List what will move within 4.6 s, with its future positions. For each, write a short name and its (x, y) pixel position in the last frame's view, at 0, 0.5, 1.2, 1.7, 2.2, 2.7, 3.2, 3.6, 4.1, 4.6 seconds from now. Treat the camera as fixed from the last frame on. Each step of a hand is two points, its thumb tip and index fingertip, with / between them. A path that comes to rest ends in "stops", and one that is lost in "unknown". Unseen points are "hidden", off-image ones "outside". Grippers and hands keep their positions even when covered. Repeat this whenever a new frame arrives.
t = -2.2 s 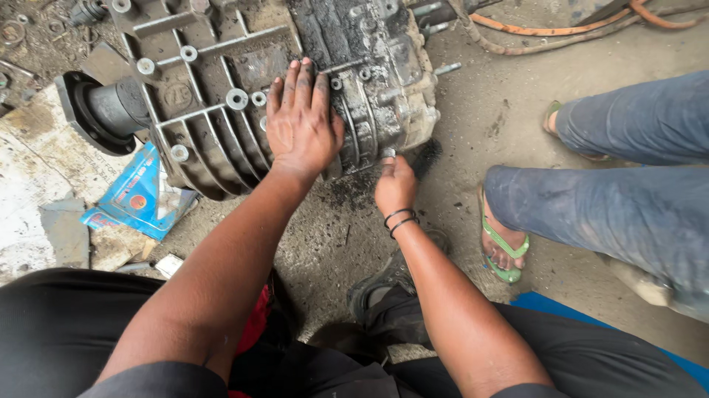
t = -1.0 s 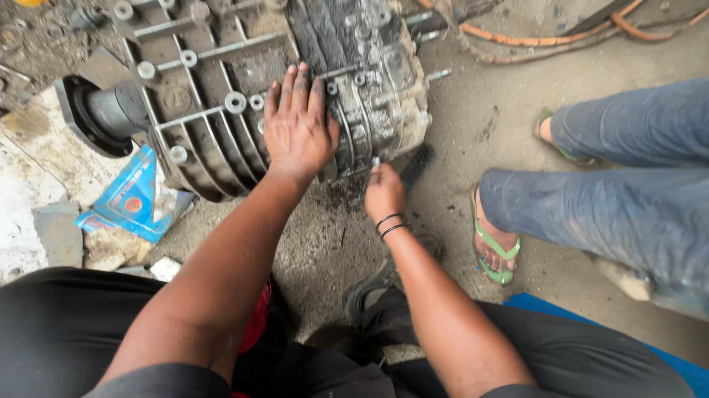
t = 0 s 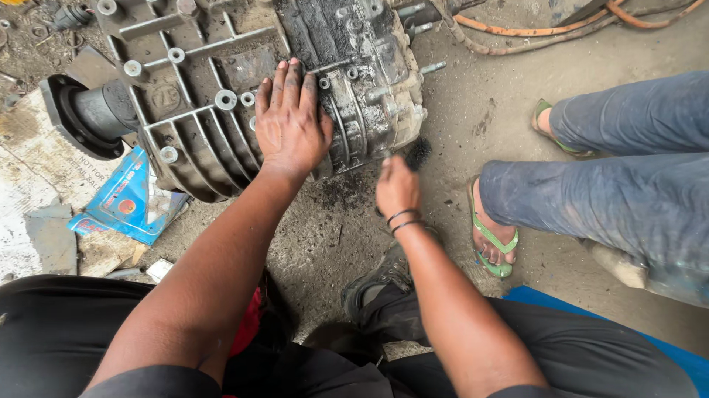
right hand: (386, 164)/(387, 169) (375, 158)/(374, 164) (384, 156)/(381, 168) (386, 155)/(380, 169) (381, 152)/(379, 165) (377, 149)/(372, 162) (380, 153)/(376, 165) (384, 151)/(386, 161) (390, 160)/(394, 168) (389, 156)/(385, 168)

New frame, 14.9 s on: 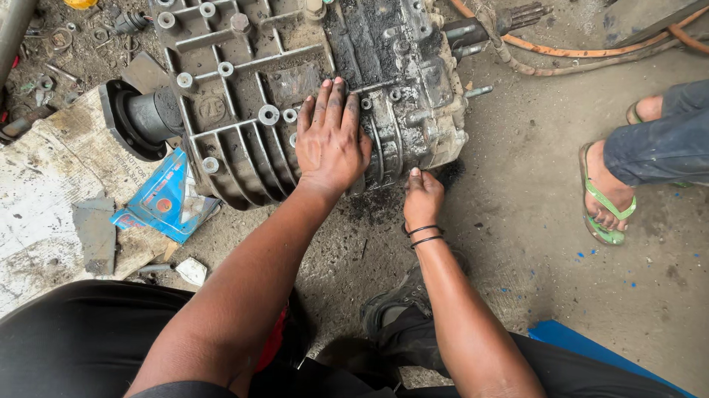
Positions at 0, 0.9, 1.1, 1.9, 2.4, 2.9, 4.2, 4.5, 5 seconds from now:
small flat metal scraper: (415, 168) (412, 172) (416, 169) (414, 171) (422, 169) (410, 173) (414, 165) (419, 174) (396, 190)
left hand: (359, 133)/(352, 92) (358, 133)/(350, 93) (357, 133)/(349, 93) (357, 130)/(350, 91) (357, 133)/(350, 93) (356, 131)/(349, 92) (355, 130)/(346, 89) (353, 163)/(345, 98) (351, 185)/(345, 100)
right hand: (415, 168)/(408, 184) (414, 172)/(409, 188) (416, 169)/(410, 184) (416, 173)/(409, 189) (424, 169)/(427, 183) (411, 177)/(405, 193) (412, 179)/(407, 181) (416, 184)/(415, 184) (397, 195)/(395, 202)

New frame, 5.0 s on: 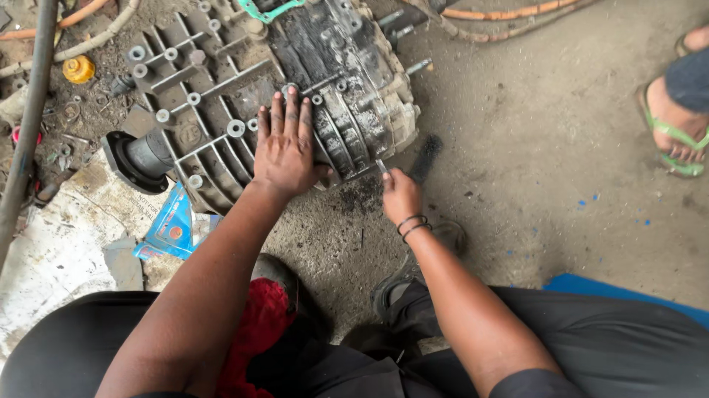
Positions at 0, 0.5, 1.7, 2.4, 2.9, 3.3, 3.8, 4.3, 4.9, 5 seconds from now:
right hand: (384, 172)/(385, 179) (374, 172)/(376, 170) (378, 170)/(378, 171) (378, 163)/(376, 177) (379, 166)/(374, 184) (379, 161)/(384, 180) (375, 159)/(371, 178) (375, 161)/(362, 177) (375, 158)/(373, 179) (373, 159)/(368, 178)

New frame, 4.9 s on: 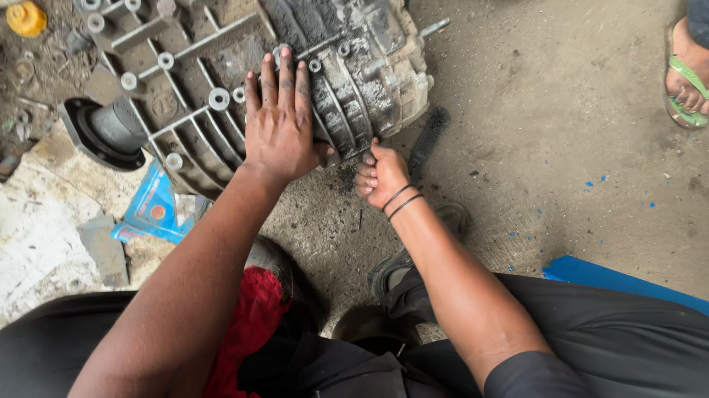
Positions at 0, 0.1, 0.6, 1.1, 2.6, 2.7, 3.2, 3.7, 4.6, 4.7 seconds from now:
right hand: (375, 139)/(374, 162) (373, 139)/(368, 161) (377, 145)/(378, 164) (374, 140)/(364, 161) (377, 142)/(362, 156) (373, 146)/(360, 158) (377, 140)/(370, 156) (382, 143)/(389, 163) (380, 134)/(382, 159) (378, 134)/(374, 158)

